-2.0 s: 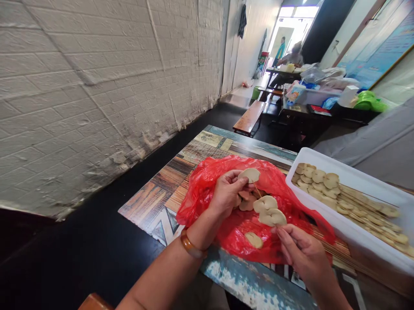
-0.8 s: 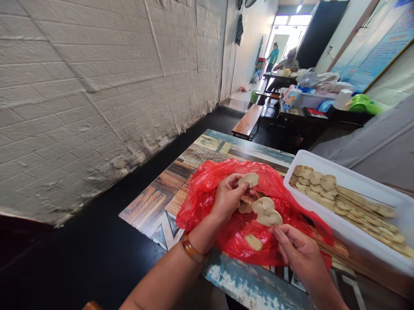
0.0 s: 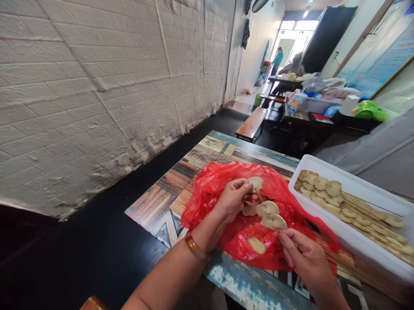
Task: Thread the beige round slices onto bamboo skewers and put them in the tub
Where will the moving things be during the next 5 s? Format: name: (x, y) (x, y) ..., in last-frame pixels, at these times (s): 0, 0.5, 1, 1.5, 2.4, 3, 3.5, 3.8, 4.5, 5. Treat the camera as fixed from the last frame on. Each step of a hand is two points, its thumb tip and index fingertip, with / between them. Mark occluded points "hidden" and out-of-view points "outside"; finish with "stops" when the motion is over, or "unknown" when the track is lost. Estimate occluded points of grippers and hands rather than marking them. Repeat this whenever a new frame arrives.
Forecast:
bamboo skewer with beige slices: (274, 221) (273, 222) (274, 222) (273, 221) (272, 221) (271, 219) (268, 217) (267, 216) (278, 209) (284, 207)
beige round slice: (254, 183) (254, 185) (255, 186) (256, 187) (258, 188) (258, 186) (255, 185) (255, 186) (269, 186) (275, 185)
left hand: (255, 183)/(256, 189) (258, 185)/(256, 192) (256, 186)/(255, 191) (256, 189)/(255, 194) (257, 187)/(260, 189) (258, 184)/(265, 188) (255, 182)/(261, 186) (256, 183)/(263, 187) (256, 182)/(257, 178) (254, 193)/(253, 196)
right hand: (279, 235)/(275, 241) (279, 235)/(275, 241) (279, 235)/(275, 242) (278, 235)/(277, 245) (276, 236)/(272, 241) (278, 232)/(273, 239) (274, 235)/(270, 238) (274, 233)/(269, 239) (282, 225)/(276, 230) (290, 223)/(284, 226)

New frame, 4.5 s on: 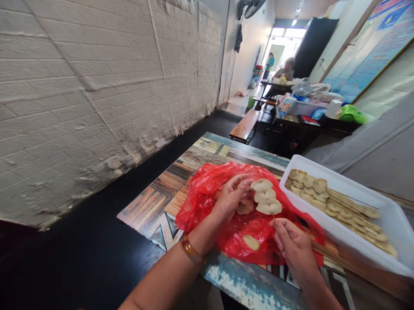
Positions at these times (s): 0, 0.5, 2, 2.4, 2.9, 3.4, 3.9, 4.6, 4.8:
bamboo skewer with beige slices: (270, 207) (276, 205) (264, 217) stops
beige round slice: (261, 185) (267, 184) (252, 194) stops
left hand: (249, 181)/(250, 178) (248, 192)/(247, 195) (245, 183)/(241, 177) (245, 184)/(242, 177) (243, 187)/(249, 181) (249, 187)/(247, 179) (250, 188)/(247, 180) (245, 183)/(242, 179) (244, 182)/(241, 180)
right hand: (274, 222)/(269, 227) (281, 219)/(276, 222) (271, 234)/(266, 237) (272, 233)/(266, 235) (270, 233)/(266, 235) (270, 235)/(265, 236) (270, 234)/(265, 234) stops

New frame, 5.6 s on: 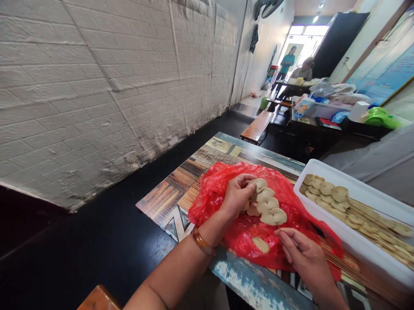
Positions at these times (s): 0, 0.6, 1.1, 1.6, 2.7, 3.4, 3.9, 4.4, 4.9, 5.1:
bamboo skewer with beige slices: (273, 216) (272, 216) (273, 215) (273, 213) (271, 214) (264, 206) stops
beige round slice: (265, 195) (264, 194) (264, 193) (262, 192) (262, 193) (256, 187) stops
beige round slice: (259, 185) (260, 185) (260, 184) (260, 183) (257, 185) (248, 179) stops

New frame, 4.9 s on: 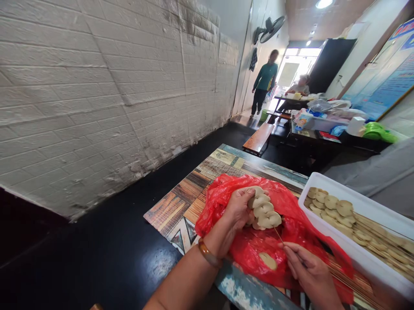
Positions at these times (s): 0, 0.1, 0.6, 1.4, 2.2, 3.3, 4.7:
left hand: (258, 189)/(264, 193) (258, 189)/(265, 193) (265, 193)/(266, 190) (274, 203)/(272, 202) (269, 197)/(271, 198) unknown
right hand: (284, 250)/(279, 249) (283, 250)/(278, 248) (286, 245)/(279, 244) (285, 242)/(276, 243) (284, 244)/(277, 244) (286, 239)/(278, 244) unknown

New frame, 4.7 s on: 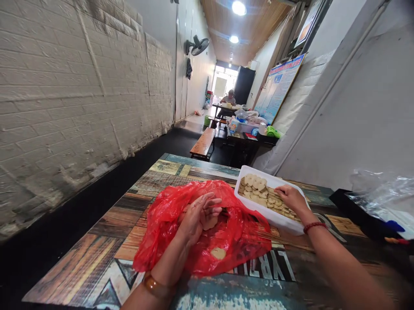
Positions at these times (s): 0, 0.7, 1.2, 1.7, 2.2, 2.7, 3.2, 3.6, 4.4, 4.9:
bare bamboo skewer: hidden hidden hidden hidden (263, 238) (233, 224) (233, 222) (233, 225) (233, 226) (237, 221)
left hand: (208, 197)/(213, 195) (205, 197)/(212, 196) (210, 199)/(217, 197) (216, 212)/(219, 207) (212, 249)/(211, 241) (209, 254)/(209, 246) (208, 246)/(208, 240) (185, 220)/(187, 215) (195, 228)/(195, 220) unknown

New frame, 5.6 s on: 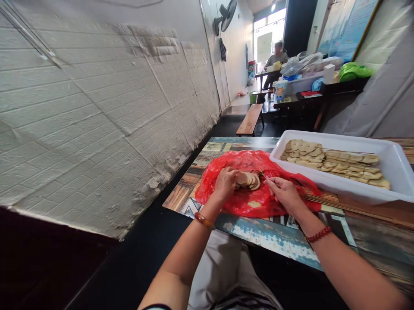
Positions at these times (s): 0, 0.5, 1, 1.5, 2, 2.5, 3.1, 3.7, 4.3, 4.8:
bare bamboo skewer: (267, 179) (268, 180) (267, 178) (267, 179) (281, 176) (273, 173) (275, 174) (262, 177) (259, 179) (259, 179)
beige round slice: hidden hidden hidden (245, 175) (260, 170) (261, 171) (260, 173) (250, 167) stops
right hand: (266, 180)/(264, 183) (266, 180)/(264, 184) (267, 179)/(265, 185) (265, 179)/(264, 184) (272, 171)/(269, 176) (265, 172)/(267, 178) (265, 175)/(267, 177) (262, 182)/(258, 178) (261, 185)/(256, 181) (261, 184)/(256, 181)

